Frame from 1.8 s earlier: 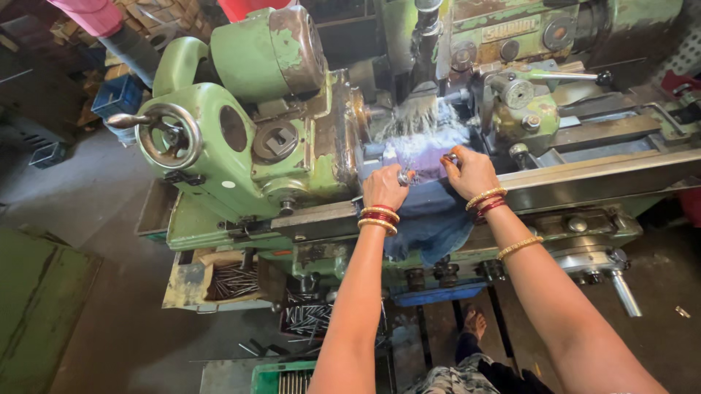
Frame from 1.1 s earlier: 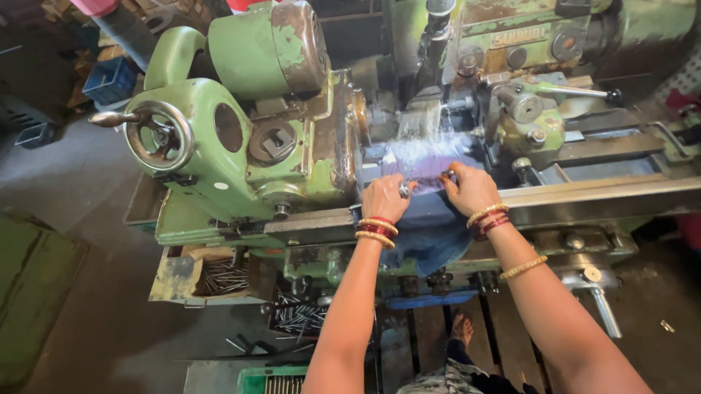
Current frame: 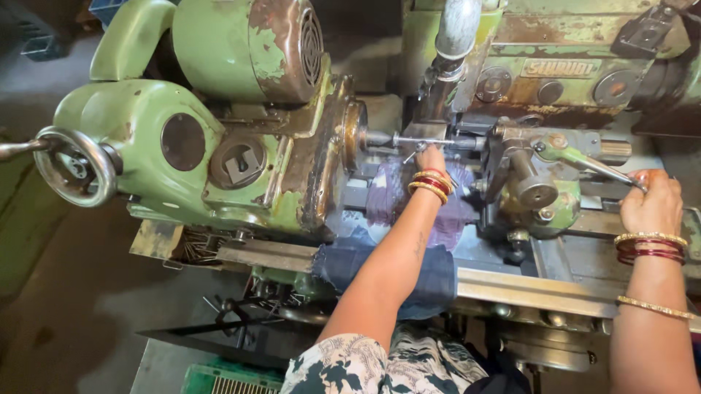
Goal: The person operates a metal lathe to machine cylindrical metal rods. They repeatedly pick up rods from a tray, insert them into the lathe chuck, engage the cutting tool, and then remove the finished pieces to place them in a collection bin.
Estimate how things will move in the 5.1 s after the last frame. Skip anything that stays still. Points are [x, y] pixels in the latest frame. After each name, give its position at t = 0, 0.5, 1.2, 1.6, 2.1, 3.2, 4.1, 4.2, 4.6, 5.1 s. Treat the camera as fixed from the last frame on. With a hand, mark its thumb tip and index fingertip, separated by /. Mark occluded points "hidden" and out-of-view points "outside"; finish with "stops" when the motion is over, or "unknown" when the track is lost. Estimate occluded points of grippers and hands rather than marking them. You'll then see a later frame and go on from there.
tailstock lever with black knob: [594, 166] [590, 170] [593, 171] [590, 167] [590, 168] [614, 167] stops
steel rod: [425, 140] [436, 145] [430, 146] [426, 150] [418, 170] hidden outside outside outside outside
small metal lathe dog clamp: [418, 149] [414, 141] [414, 138] [403, 134] [399, 144] [395, 139] hidden hidden hidden hidden
small metal lathe dog clamp: hidden hidden hidden hidden hidden hidden [244, 290] [282, 312] [336, 332] [329, 325]
left hand: [431, 142]/[433, 147] [426, 137]/[429, 138] [426, 135]/[427, 136] [416, 132]/[418, 132] [405, 137]/[412, 145] [436, 154]/[434, 158] [254, 283]/[245, 276] [295, 311]/[278, 302] [333, 345]/[326, 326] [331, 334]/[323, 312]
right hand: [640, 188]/[637, 187] [636, 192]/[636, 190] [638, 196]/[635, 193] [629, 191]/[628, 189] [636, 181]/[634, 178] [667, 262]/[665, 256] [419, 339]/[415, 339] [375, 344]/[373, 340] [353, 320]/[349, 329] [344, 319]/[344, 329]

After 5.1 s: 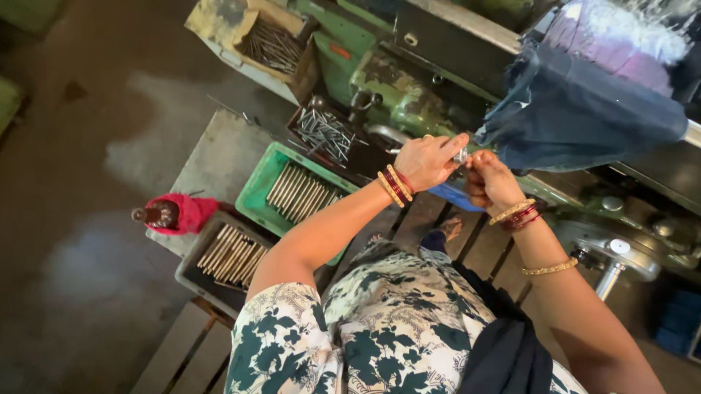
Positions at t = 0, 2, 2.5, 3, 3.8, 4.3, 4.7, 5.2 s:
steel rod: hidden hidden hidden [251, 251] [452, 211] [475, 200] [449, 193] [499, 188]
small metal lathe dog clamp: [461, 156] hidden hidden [535, 180] [479, 179] [484, 193] [462, 215] [534, 214]
small hex key: [471, 162] hidden hidden hidden [479, 191] hidden hidden hidden
left hand: [461, 164]/[468, 138] [272, 223]/[274, 219] [307, 259]/[301, 251] [231, 234]/[237, 227] [483, 187]/[488, 172] [488, 199]/[488, 186] [491, 223]/[477, 216] [559, 210]/[538, 204]

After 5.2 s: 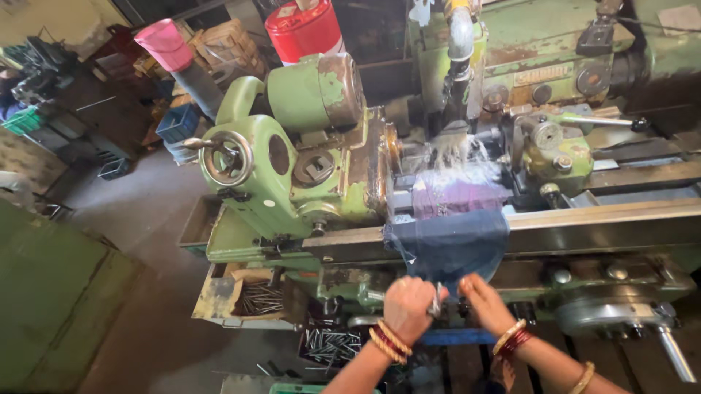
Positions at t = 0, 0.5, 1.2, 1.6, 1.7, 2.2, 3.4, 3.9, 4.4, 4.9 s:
tailstock lever with black knob: [597, 120] [597, 120] [597, 120] [597, 120] [597, 120] [579, 131] [581, 135] [573, 145] [585, 141] [582, 136]
steel rod: hidden hidden [455, 142] [455, 142] [455, 142] [449, 156] [449, 151] [451, 160] [448, 174] [447, 174]
steel rod: [400, 300] [410, 222] [414, 220] [442, 160] hidden hidden hidden hidden [443, 155] [441, 154]
small metal lathe dog clamp: hidden hidden [428, 148] [428, 148] hidden hidden hidden hidden [417, 177] hidden
small metal lathe dog clamp: [435, 304] [435, 214] [438, 210] [452, 147] [446, 128] [445, 145] [439, 135] [426, 144] [420, 150] [419, 150]
small hex key: hidden [481, 205] [480, 207] [494, 197] [535, 159] hidden hidden hidden hidden hidden
left hand: [446, 292]/[432, 296] [444, 212]/[428, 218] [444, 213]/[427, 218] [458, 159]/[444, 180] [455, 141]/[450, 160] [446, 154]/[453, 154] [446, 144]/[447, 152] [432, 152]/[430, 160] [423, 155]/[427, 161] [421, 154]/[425, 160]
right hand: [462, 279]/[461, 287] [479, 209]/[481, 204] [474, 209]/[480, 206] [497, 199]/[494, 193] [539, 156]/[536, 152] [617, 128]/[618, 123] [623, 136]/[626, 136] [611, 157]/[620, 155] [619, 135]/[626, 141] [616, 131]/[621, 138]

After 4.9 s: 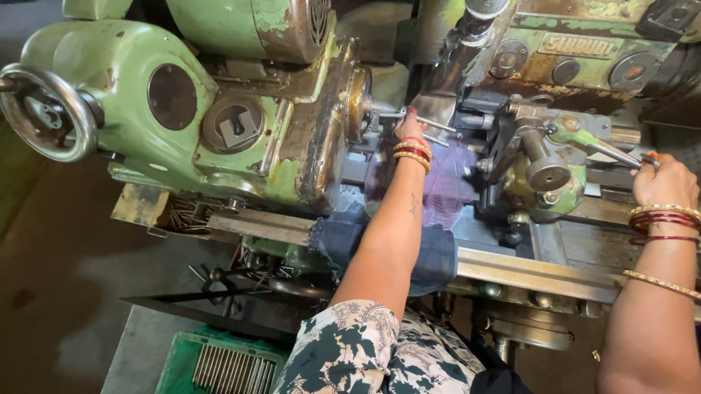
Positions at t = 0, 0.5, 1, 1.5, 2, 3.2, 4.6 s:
tailstock lever with black knob: [605, 149] [589, 156] [618, 160] stops
steel rod: [432, 139] [431, 134] [378, 181] [311, 239] [226, 314] [258, 282] hidden
small metal lathe dog clamp: hidden hidden hidden hidden [247, 299] [266, 279] [343, 286]
left hand: [409, 105]/[413, 113] [406, 102]/[414, 105] [452, 133]/[449, 134] [452, 186]/[453, 183] [250, 319]/[233, 323] [277, 287]/[261, 293] [328, 306]/[325, 291]
right hand: [648, 160]/[648, 169] [623, 185]/[632, 187] [656, 192]/[647, 186] [659, 325]/[648, 333] [624, 370]/[617, 367] [629, 329]/[632, 318] [331, 298]/[330, 309]

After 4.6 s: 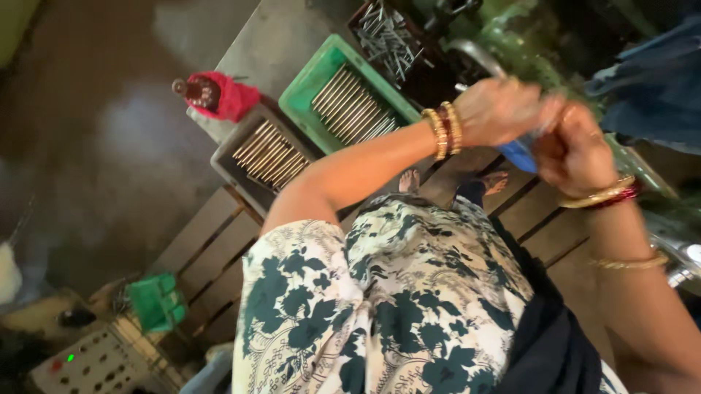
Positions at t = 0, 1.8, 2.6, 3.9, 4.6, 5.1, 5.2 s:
steel rod: hidden [297, 162] [490, 159] outside [650, 2] [652, 6] [652, 8]
small metal lathe dog clamp: [544, 115] hidden [520, 119] outside outside stops
left hand: [541, 122]/[569, 98] [298, 146]/[291, 140] [533, 123]/[534, 110] outside outside stops

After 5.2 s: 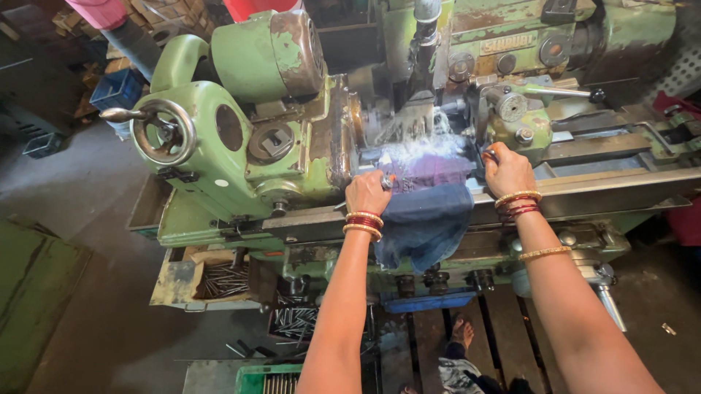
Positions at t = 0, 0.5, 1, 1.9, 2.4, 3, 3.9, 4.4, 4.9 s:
tailstock lever with black knob: [559, 93] [559, 93] [559, 93] [542, 99] [545, 97] [544, 97] [543, 97] [533, 95] [550, 89]
steel rod: hidden hidden hidden [420, 119] [418, 118] [417, 118] [414, 141] [413, 136] [408, 135]
steel rod: [361, 195] [368, 181] [404, 78] hidden hidden hidden [409, 113] stops
small metal lathe dog clamp: [388, 182] [396, 167] [411, 63] [402, 95] [404, 94] [402, 94] [386, 106] stops
small hex key: [489, 153] [482, 161] [531, 107] hidden hidden hidden hidden hidden hidden
left hand: [393, 178]/[380, 181] [394, 177]/[380, 180] [409, 106]/[398, 121] [411, 111]/[411, 114] [410, 112]/[411, 115] [409, 113]/[409, 114] [389, 120]/[395, 127] [384, 119]/[394, 123] [416, 124]/[415, 130]
right hand: [487, 157]/[489, 152] [479, 162]/[483, 160] [528, 112]/[525, 111] [583, 101]/[582, 104] [583, 96]/[582, 104] [581, 99]/[581, 106] [578, 103]/[577, 104] [569, 115]/[574, 112] [618, 174]/[618, 169]

